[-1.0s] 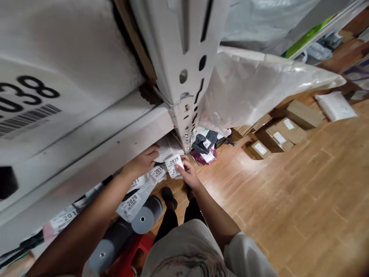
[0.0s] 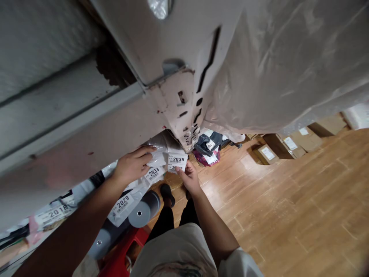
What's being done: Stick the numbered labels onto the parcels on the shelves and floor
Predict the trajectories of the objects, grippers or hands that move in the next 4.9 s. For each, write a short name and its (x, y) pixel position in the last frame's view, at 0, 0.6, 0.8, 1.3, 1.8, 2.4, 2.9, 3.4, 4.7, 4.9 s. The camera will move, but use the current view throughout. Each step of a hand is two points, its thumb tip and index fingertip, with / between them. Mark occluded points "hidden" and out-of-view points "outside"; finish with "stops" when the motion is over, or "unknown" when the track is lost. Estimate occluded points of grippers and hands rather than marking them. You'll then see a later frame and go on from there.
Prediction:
strip of numbered labels: (177, 163) (176, 166) (175, 166) (173, 170) (173, 175) (177, 180) (220, 235) (177, 198) (156, 186) (160, 186)
left hand: (145, 162)/(151, 163) (144, 169)/(152, 170) (143, 169)/(150, 170) (163, 155)/(165, 149) (170, 155)/(165, 154) (166, 156)/(167, 151) (165, 228)/(170, 219) unknown

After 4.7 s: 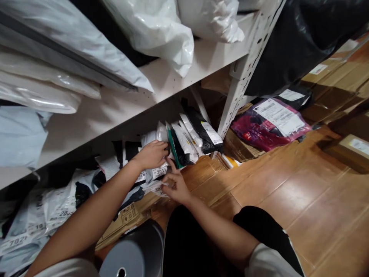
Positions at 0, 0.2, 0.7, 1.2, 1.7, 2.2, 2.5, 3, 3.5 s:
strip of numbered labels: (157, 189) (167, 190) (167, 188) (170, 180) (168, 186) (165, 190) stops
small glossy white parcel: (162, 135) (164, 137) (163, 146) (160, 139) stops
right hand: (163, 186)/(163, 185) (164, 180)/(164, 179) (167, 177)/(168, 177) (173, 170)/(172, 171) (170, 169)/(166, 170) (166, 169)/(165, 167) (168, 166)/(168, 167) (168, 165)/(168, 168) unknown

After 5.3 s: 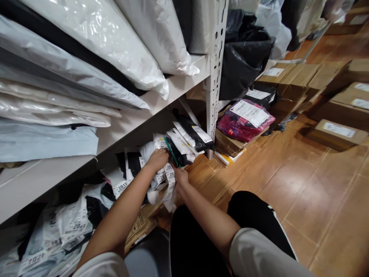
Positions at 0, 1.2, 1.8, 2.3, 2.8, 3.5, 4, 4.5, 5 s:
strip of numbered labels: (171, 182) (175, 183) (175, 177) (177, 181) (190, 190) (194, 174) (190, 171) (189, 172) (201, 183)
green plastic parcel: (171, 150) (160, 151) stops
left hand: (168, 158)/(168, 158) (172, 164)/(170, 162) (170, 163)/(168, 163) (170, 162)/(171, 161) (171, 162)/(174, 160) (185, 156)/(183, 159) (186, 156)/(184, 157) (186, 155)/(182, 155) (187, 157)/(179, 149)

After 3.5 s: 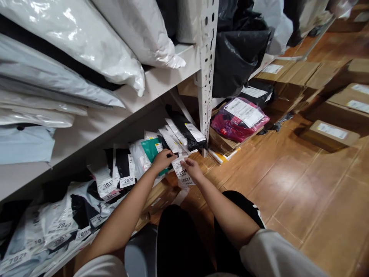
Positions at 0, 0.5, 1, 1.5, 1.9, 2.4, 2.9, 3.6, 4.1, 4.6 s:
strip of numbered labels: (183, 174) (180, 171) (179, 172) (189, 184) (181, 168) (178, 167) (180, 165) (195, 163) (191, 160) (192, 167)
flat white parcel: (171, 142) (171, 142) (171, 142) (171, 142) (171, 142) (171, 142) (168, 136) (169, 135) stops
left hand: (175, 155)/(173, 158) (176, 156)/(174, 156) (176, 154)/(173, 154) (177, 156)/(169, 148) (174, 147)/(178, 149) (176, 147)/(173, 147) (177, 147)/(175, 147) (180, 146)/(187, 148) (186, 144)/(187, 144) (184, 139)/(178, 130)
right hand: (180, 160)/(180, 161) (179, 156)/(181, 163) (180, 158)/(182, 165) (186, 171)/(189, 176) (180, 152)/(178, 151) (180, 150)/(180, 159) (184, 153)/(184, 162) (193, 151)/(194, 152) (194, 147)/(196, 153) (191, 155)/(198, 162)

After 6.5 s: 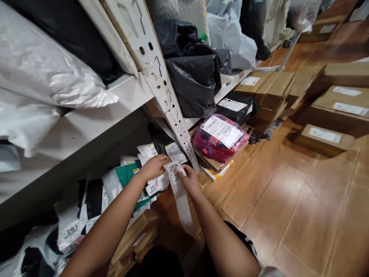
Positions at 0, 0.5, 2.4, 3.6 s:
left hand: (167, 165)/(173, 164) (176, 161)/(174, 163) unknown

